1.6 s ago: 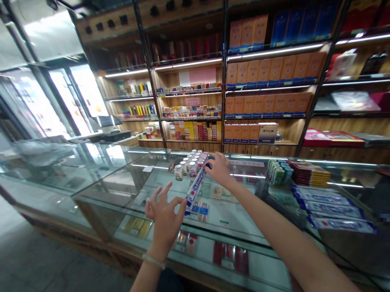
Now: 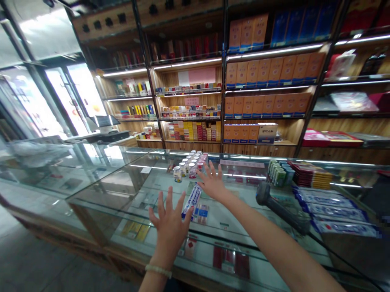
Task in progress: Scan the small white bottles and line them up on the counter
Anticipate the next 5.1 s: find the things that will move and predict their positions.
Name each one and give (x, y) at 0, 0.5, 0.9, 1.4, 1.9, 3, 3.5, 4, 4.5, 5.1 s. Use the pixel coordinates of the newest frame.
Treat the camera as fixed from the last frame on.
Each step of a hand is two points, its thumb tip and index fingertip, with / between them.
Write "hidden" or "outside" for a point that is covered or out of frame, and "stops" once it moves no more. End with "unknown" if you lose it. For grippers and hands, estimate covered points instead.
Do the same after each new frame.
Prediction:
long blue and white packet: (317, 192) (317, 192) (317, 192) (317, 192) (317, 192) (327, 187) (324, 185) (269, 169) (256, 168) (259, 170)
left hand: (189, 207)/(185, 195) (198, 195)/(194, 183) (221, 183)/(215, 173) (259, 183)/(253, 172) (304, 179)/(298, 168) (314, 198)/(314, 196) (304, 185)/(304, 187) (254, 165)/(253, 166) (242, 167)/(243, 163) (250, 169)/(251, 167)
right hand: (198, 183)/(196, 171) (204, 179)/(203, 166) (228, 176)/(226, 164) (278, 178)/(274, 166) (326, 181)/(321, 169) (356, 204)/(351, 200) (353, 192)/(348, 192) (289, 169)/(289, 171) (274, 169)/(273, 170) (275, 173)/(272, 174)

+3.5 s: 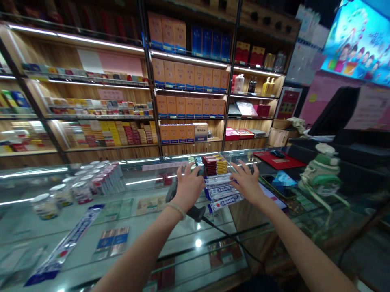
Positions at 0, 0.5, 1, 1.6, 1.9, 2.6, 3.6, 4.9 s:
long blue and white packet: (218, 179) (179, 176) (168, 177) (169, 179) (171, 181) (172, 179) (167, 173) (158, 175)
left hand: (203, 184)/(203, 186) (161, 175)/(161, 177) (151, 180)/(153, 175) (157, 181)/(157, 179) (158, 180)/(156, 182) (162, 185)/(164, 173) (155, 183)/(156, 179) (148, 183)/(148, 177)
right hand: (232, 180)/(231, 181) (194, 172)/(195, 173) (183, 175)/(183, 176) (184, 178)/(183, 180) (184, 177)/(183, 180) (184, 176)/(184, 179) (179, 176)/(178, 168) (175, 207)/(177, 197)

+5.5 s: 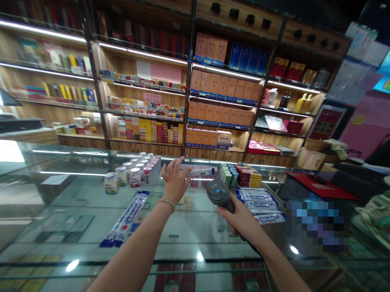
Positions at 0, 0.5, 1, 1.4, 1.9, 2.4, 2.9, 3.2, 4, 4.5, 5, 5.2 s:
long blue and white packet: (200, 171) (200, 171) (199, 172) (199, 171) (201, 171) (204, 173) (207, 172) (206, 172) (191, 174) (145, 186) (134, 220) (134, 220)
black handheld barcode scanner: (226, 203) (226, 203) (221, 203) (219, 204) (223, 213) stops
left hand: (190, 177)/(190, 171) (189, 177)/(191, 172) (189, 176)/(191, 171) (189, 177)/(191, 172) (191, 176)/(193, 171) (195, 174)/(194, 174) (197, 176)/(195, 168) (195, 174)/(195, 168) (180, 183)/(174, 180) (134, 203)/(124, 204) (125, 240)/(117, 242) (124, 244)/(117, 242)
right hand: (217, 208)/(217, 200) (218, 208)/(217, 201) (213, 207)/(220, 198) (210, 210)/(218, 199) (219, 178)/(216, 169) (215, 175)/(212, 173) (220, 171)/(220, 172) (222, 170)/(224, 173) (212, 165)/(209, 166) (168, 164)/(168, 166) (150, 190)/(148, 191) (150, 194)/(149, 195)

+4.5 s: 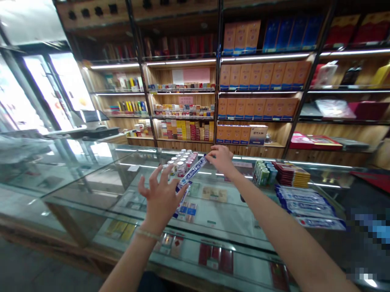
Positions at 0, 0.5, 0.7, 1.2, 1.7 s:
long blue and white packet: (191, 173) (185, 198) stops
left hand: (186, 184)/(180, 184) (181, 209)/(177, 210) (181, 212)/(177, 210) (179, 211)/(176, 209) (183, 212)/(178, 208)
right hand: (206, 156)/(206, 158) (192, 177)/(192, 178) (192, 180)/(192, 181) stops

